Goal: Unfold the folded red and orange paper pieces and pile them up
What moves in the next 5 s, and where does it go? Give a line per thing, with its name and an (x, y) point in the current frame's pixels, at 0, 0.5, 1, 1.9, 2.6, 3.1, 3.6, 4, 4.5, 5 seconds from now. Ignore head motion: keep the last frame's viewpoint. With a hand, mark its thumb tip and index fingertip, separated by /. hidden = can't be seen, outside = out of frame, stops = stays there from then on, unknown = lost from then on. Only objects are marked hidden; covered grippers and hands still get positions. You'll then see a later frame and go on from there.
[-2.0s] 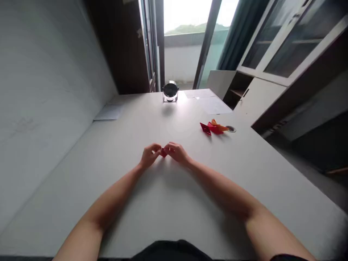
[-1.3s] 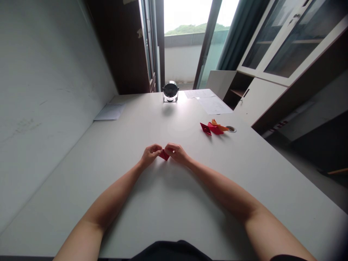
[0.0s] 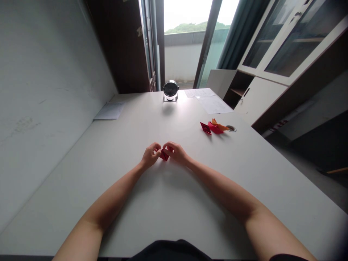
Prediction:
red origami paper: (164, 154) (164, 153) (164, 153) (160, 151) (162, 149) (164, 149) (164, 149) (163, 149) (162, 146) (160, 146)
left hand: (160, 150)/(161, 152) (160, 149)/(160, 149) (160, 150)/(161, 149) (156, 147)/(157, 147) (156, 148)/(160, 144) (160, 148)/(161, 148) (163, 150)/(162, 151) (162, 150)/(161, 151) (158, 148)/(159, 148) (155, 147)/(157, 142)

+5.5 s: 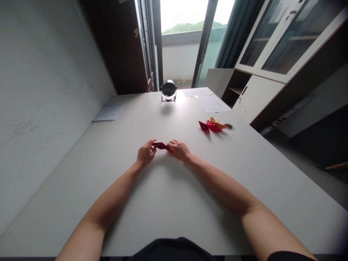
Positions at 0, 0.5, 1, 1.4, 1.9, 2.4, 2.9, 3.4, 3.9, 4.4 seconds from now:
red origami paper: (160, 146) (159, 144) (160, 146) (162, 141) (199, 125) (196, 127) stops
left hand: (155, 148)/(157, 141) (155, 147)/(154, 139) (153, 144)/(154, 145) (152, 144)/(152, 138) (153, 146)/(155, 142) (154, 146)/(156, 146) (159, 151)/(158, 140) (160, 154)/(159, 142) unknown
right hand: (167, 149)/(168, 149) (167, 148)/(168, 149) (166, 149)/(168, 149) (171, 143)/(172, 145) (202, 131)/(203, 131) (184, 136)/(184, 137) (167, 152)/(165, 140) (166, 153)/(165, 141) (166, 154)/(165, 141) (168, 152)/(165, 143)

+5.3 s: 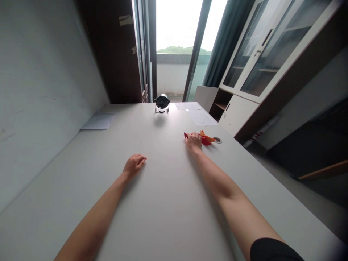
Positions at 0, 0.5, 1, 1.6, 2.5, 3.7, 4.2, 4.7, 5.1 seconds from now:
red origami paper: (186, 136) (159, 153) (150, 159) (149, 154) (144, 158) (146, 161) (150, 159) (154, 156) (155, 157)
left hand: (145, 160)/(147, 160) (150, 158)/(153, 156) (151, 159)/(151, 157) (146, 157)/(148, 154) (146, 156)/(144, 156) (148, 157)/(146, 157) (147, 156)/(146, 154) (151, 162)/(152, 159) (152, 163)/(154, 162)
right hand: (187, 137)/(188, 137) (162, 149)/(161, 150) (154, 155)/(153, 157) (160, 151)/(159, 151) (148, 168)/(141, 164) (152, 160)/(152, 159) (155, 156)/(155, 157) (158, 153)/(159, 153) (159, 153)/(159, 152)

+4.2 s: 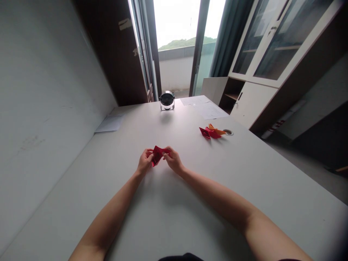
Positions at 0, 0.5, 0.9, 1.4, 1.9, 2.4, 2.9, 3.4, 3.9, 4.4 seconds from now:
red origami paper: (158, 155) (162, 152) (163, 153) (164, 152) (163, 149) (165, 156) (154, 158) (154, 157) (157, 161) (158, 159)
left hand: (155, 153)/(154, 151) (160, 158)/(161, 155) (161, 160)/(163, 158) (160, 159)/(162, 159) (149, 152)/(151, 153) (162, 157)/(163, 159) (157, 154)/(156, 154) (159, 157)/(157, 154) (157, 155)/(158, 155) (156, 154)/(156, 155)
right hand: (163, 153)/(163, 154) (166, 150)/(167, 150) (167, 149)/(167, 149) (168, 148)/(169, 148) (171, 144)/(172, 145) (168, 147)/(168, 147) (160, 154)/(159, 157) (156, 162)/(157, 158) (160, 160)/(159, 156) (163, 155)/(163, 155)

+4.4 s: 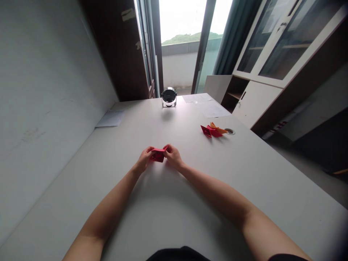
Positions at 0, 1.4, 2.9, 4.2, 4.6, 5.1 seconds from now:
red origami paper: (158, 155) (158, 150) (160, 152) (141, 154) (117, 148) (116, 147)
left hand: (157, 150)/(156, 151) (153, 147)/(154, 146) (150, 147)/(149, 148) (155, 155)/(151, 146) (131, 146)/(125, 141) (128, 141)/(126, 136)
right hand: (164, 151)/(164, 151) (164, 148)/(165, 148) (169, 144)/(168, 142) (172, 143)/(170, 140) (212, 132)/(211, 131) (209, 135)/(208, 132)

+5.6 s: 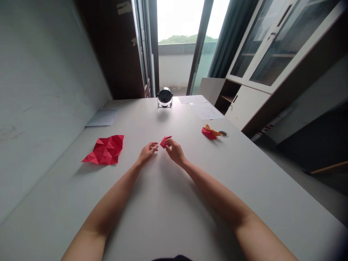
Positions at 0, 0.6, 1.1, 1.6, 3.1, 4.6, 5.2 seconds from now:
red origami paper: (165, 141) (160, 150) (157, 153) (160, 150) (164, 157) (160, 152) (156, 152)
left hand: (158, 147)/(159, 144) (158, 151)/(159, 145) (158, 150)/(158, 144) (156, 150)/(158, 148) (163, 154)/(163, 150) (158, 150)/(159, 149) (154, 147)/(153, 147)
right hand: (167, 146)/(165, 145) (160, 154)/(161, 151) (158, 159)/(158, 152) (163, 153)/(161, 154) (164, 150)/(164, 152) (168, 145)/(169, 149) (160, 156)/(159, 157)

